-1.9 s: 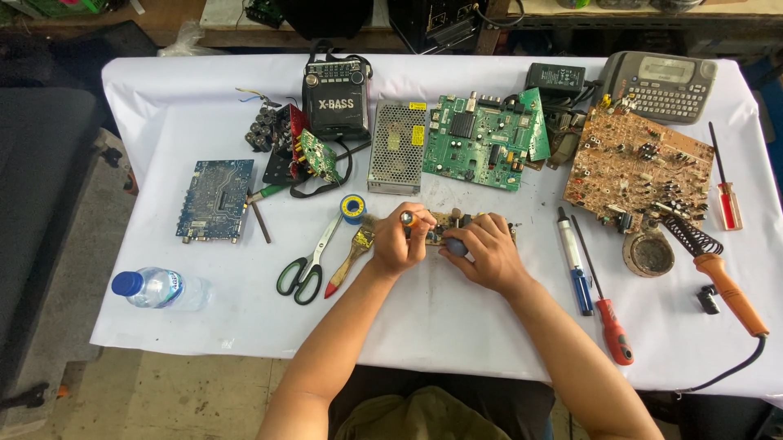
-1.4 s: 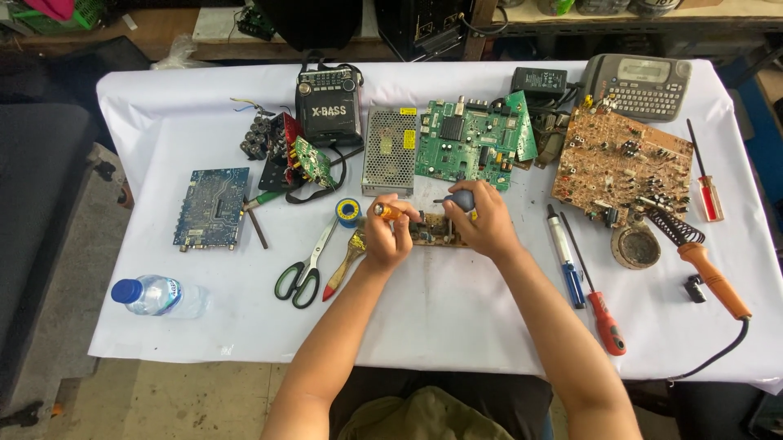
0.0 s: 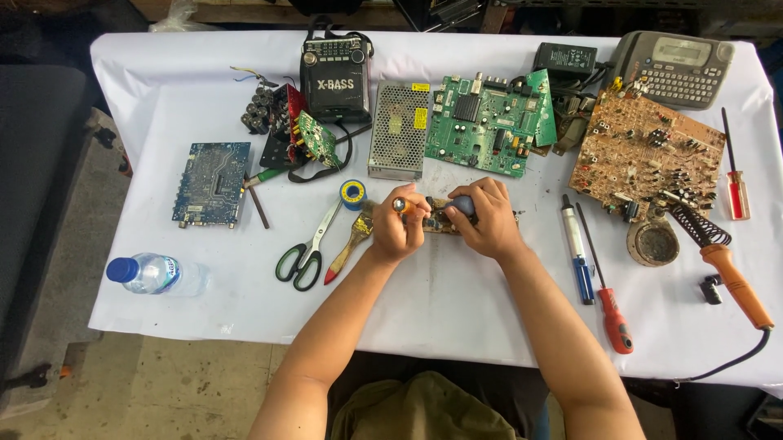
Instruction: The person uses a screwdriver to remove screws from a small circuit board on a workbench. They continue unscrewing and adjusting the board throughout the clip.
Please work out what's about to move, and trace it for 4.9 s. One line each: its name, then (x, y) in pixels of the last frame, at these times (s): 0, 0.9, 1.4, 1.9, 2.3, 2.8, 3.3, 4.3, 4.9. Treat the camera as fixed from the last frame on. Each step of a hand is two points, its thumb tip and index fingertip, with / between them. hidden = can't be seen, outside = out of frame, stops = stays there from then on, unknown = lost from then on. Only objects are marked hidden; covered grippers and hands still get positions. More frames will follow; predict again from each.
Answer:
orange-handled screwdriver: (405, 207) (412, 208) (405, 206) (411, 204) (412, 206) (406, 168) (417, 186) (419, 194) (425, 203)
blue-handled screwdriver: (461, 205) (461, 207) (520, 181) (502, 180) (470, 203) (468, 199) (465, 202) (463, 204) (458, 207)
left hand: (421, 206)/(416, 187) (428, 211)/(420, 189) (424, 206)/(418, 188) (428, 205)/(417, 184) (431, 205)/(420, 186) (420, 173)/(416, 150) (436, 188)/(424, 166) (439, 197)/(428, 174) (445, 205)/(437, 180)
right hand: (448, 207)/(453, 197) (448, 206)/(453, 199) (521, 179)/(520, 169) (504, 172)/(499, 171) (457, 202)/(461, 192) (457, 198)/(460, 190) (452, 202)/(458, 197) (450, 205)/(457, 197) (445, 212)/(454, 197)

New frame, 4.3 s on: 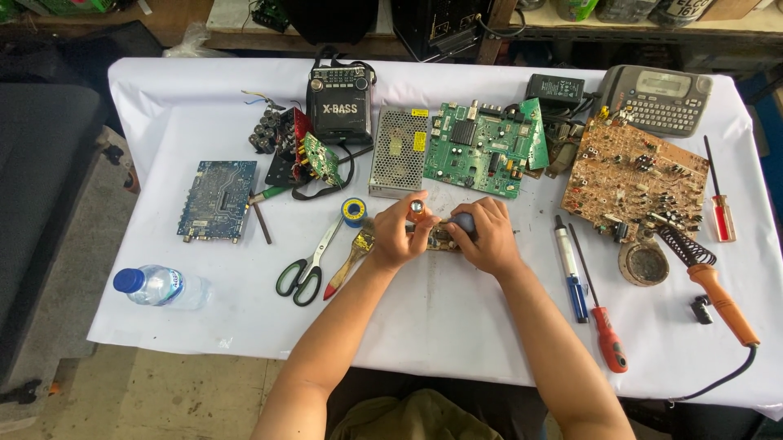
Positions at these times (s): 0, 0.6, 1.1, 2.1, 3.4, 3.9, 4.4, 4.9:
orange-handled screwdriver: (418, 211) (424, 220) (428, 217) (422, 217) (412, 216) (399, 209) (401, 206) (379, 196)
left hand: (437, 215)/(427, 192) (444, 223)/(435, 198) (445, 223)/(438, 198) (440, 219)/(430, 195) (432, 217)/(421, 195) (413, 212)/(403, 186) (416, 208)/(408, 183) (388, 194)/(379, 172)
right hand: (449, 223)/(455, 215) (444, 229)/(452, 215) (447, 224)/(456, 214) (447, 224)/(456, 215) (448, 225)/(453, 215) (441, 238)/(444, 217) (442, 237)/(445, 216) (447, 231)/(450, 213)

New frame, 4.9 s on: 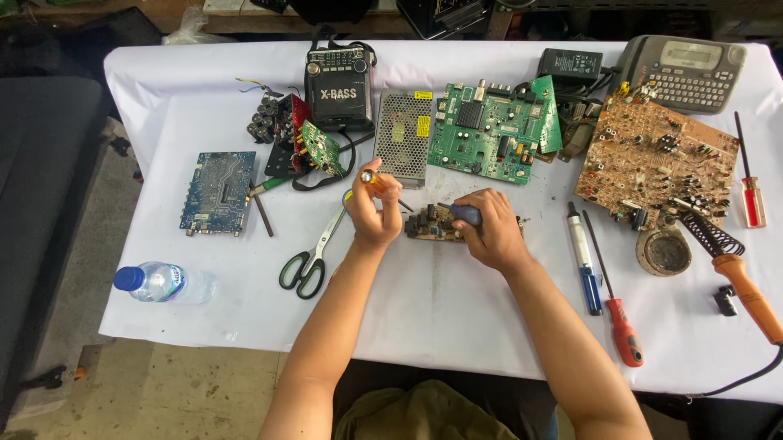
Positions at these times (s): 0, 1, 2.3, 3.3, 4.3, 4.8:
small brown circuit board with green underside: (460, 225) (475, 217) (494, 234) (490, 228) (463, 218) (474, 220)
orange-handled screwdriver: (382, 187) (364, 194) (381, 192) (379, 190) (428, 207) (430, 203)
blue-handled screwdriver: (465, 214) (517, 222) (481, 194) (530, 191) (492, 193) (519, 186)
left hand: (392, 185)/(381, 161) (372, 193)/(358, 169) (392, 194)/(382, 166) (390, 192)/(380, 165) (447, 212)/(429, 186) (448, 208)/(431, 180)
right hand: (454, 221)/(458, 202) (493, 236)/(523, 215) (541, 192)/(523, 177) (546, 193)/(543, 179) (479, 202)/(492, 184) (509, 185)/(518, 176)

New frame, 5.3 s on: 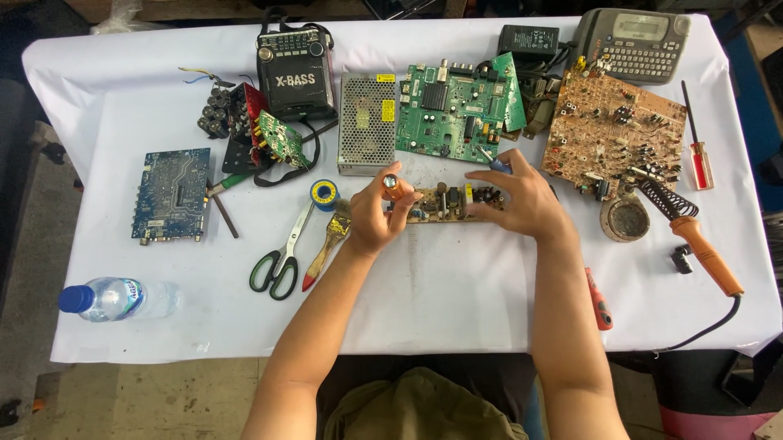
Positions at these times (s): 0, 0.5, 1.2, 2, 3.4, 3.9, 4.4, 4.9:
orange-handled screwdriver: (395, 188) (388, 185) (382, 190) (406, 198) (412, 209) (416, 214) (440, 227) (429, 220)
blue-handled screwdriver: (499, 167) (480, 182) (497, 174) (468, 200) (451, 202) (460, 196) (485, 193) (499, 187)
left hand: (417, 191)/(399, 164) (407, 188)/(390, 161) (404, 190)/(385, 165) (426, 203)/(410, 175) (431, 217)/(417, 184) (433, 219)/(421, 186) (460, 236)/(456, 214) (447, 225)/(444, 208)
right hand: (467, 208)/(473, 179) (463, 242)/(468, 207) (479, 226)/(480, 194) (453, 194)/(457, 192) (430, 207)/(444, 193) (446, 200)/(454, 189) (466, 190)/(475, 188) (479, 180)/(489, 180)

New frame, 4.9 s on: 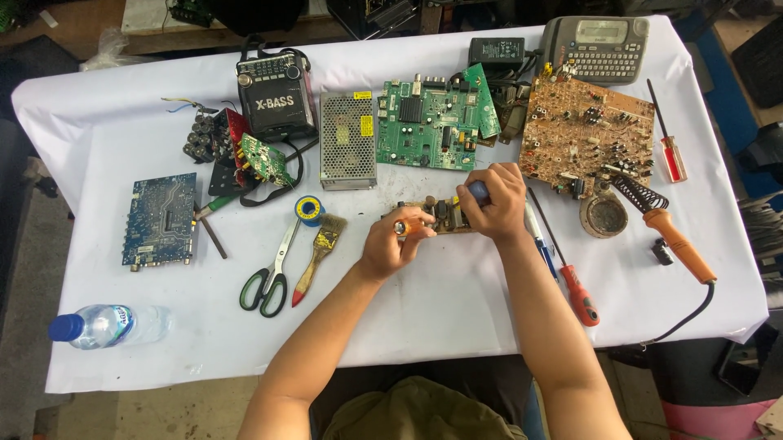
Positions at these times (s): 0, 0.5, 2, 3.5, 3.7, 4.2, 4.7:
small brown circuit board with green underside: (442, 216) (440, 217) (430, 218) stops
orange-handled screwdriver: (412, 227) (407, 223) (366, 201) (366, 205) (357, 198) stops
blue-handled screwdriver: (477, 191) (474, 192) (470, 188) (462, 171) (462, 179) (452, 192) (450, 192)
left hand: (430, 231)/(426, 215) (429, 227)/(418, 210) (377, 203)/(365, 187) (379, 203)/(363, 189) (366, 199)/(350, 185) (366, 199)/(351, 186) (371, 202)/(357, 189)
right hand: (457, 185)/(467, 185) (455, 185)/(464, 187) (451, 183)/(461, 186) (458, 180)/(446, 184) (438, 231)/(446, 193) (445, 230)/(446, 211) (444, 226)/(443, 211)

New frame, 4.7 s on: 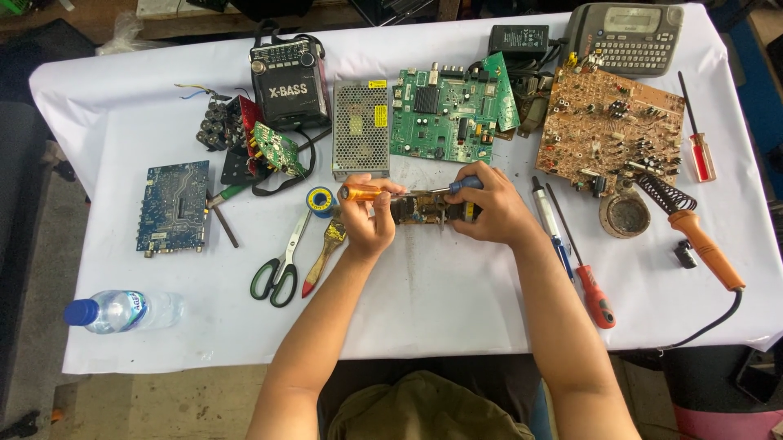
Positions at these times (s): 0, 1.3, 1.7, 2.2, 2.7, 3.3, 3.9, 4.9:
orange-handled screwdriver: (369, 193) (372, 194) (370, 196) (431, 219) (408, 218) (433, 231) (446, 243) (408, 216)
blue-handled screwdriver: (462, 185) (463, 182) (460, 176) (503, 179) (507, 179) (495, 186) (500, 185) (507, 177)
left hand: (381, 193)/(367, 179) (386, 192)/(373, 179) (384, 195)/(370, 181) (449, 219)/(441, 209) (437, 213)/(419, 202) (455, 234)/(443, 221) (467, 246)/(463, 237) (425, 217)/(418, 207)
right hand: (454, 219)/(454, 204) (449, 221)/(456, 200) (445, 211)/(445, 191) (481, 169)/(492, 175) (487, 168)/(495, 179) (478, 181)/(489, 191) (483, 180)/(493, 187) (493, 171)/(501, 181)

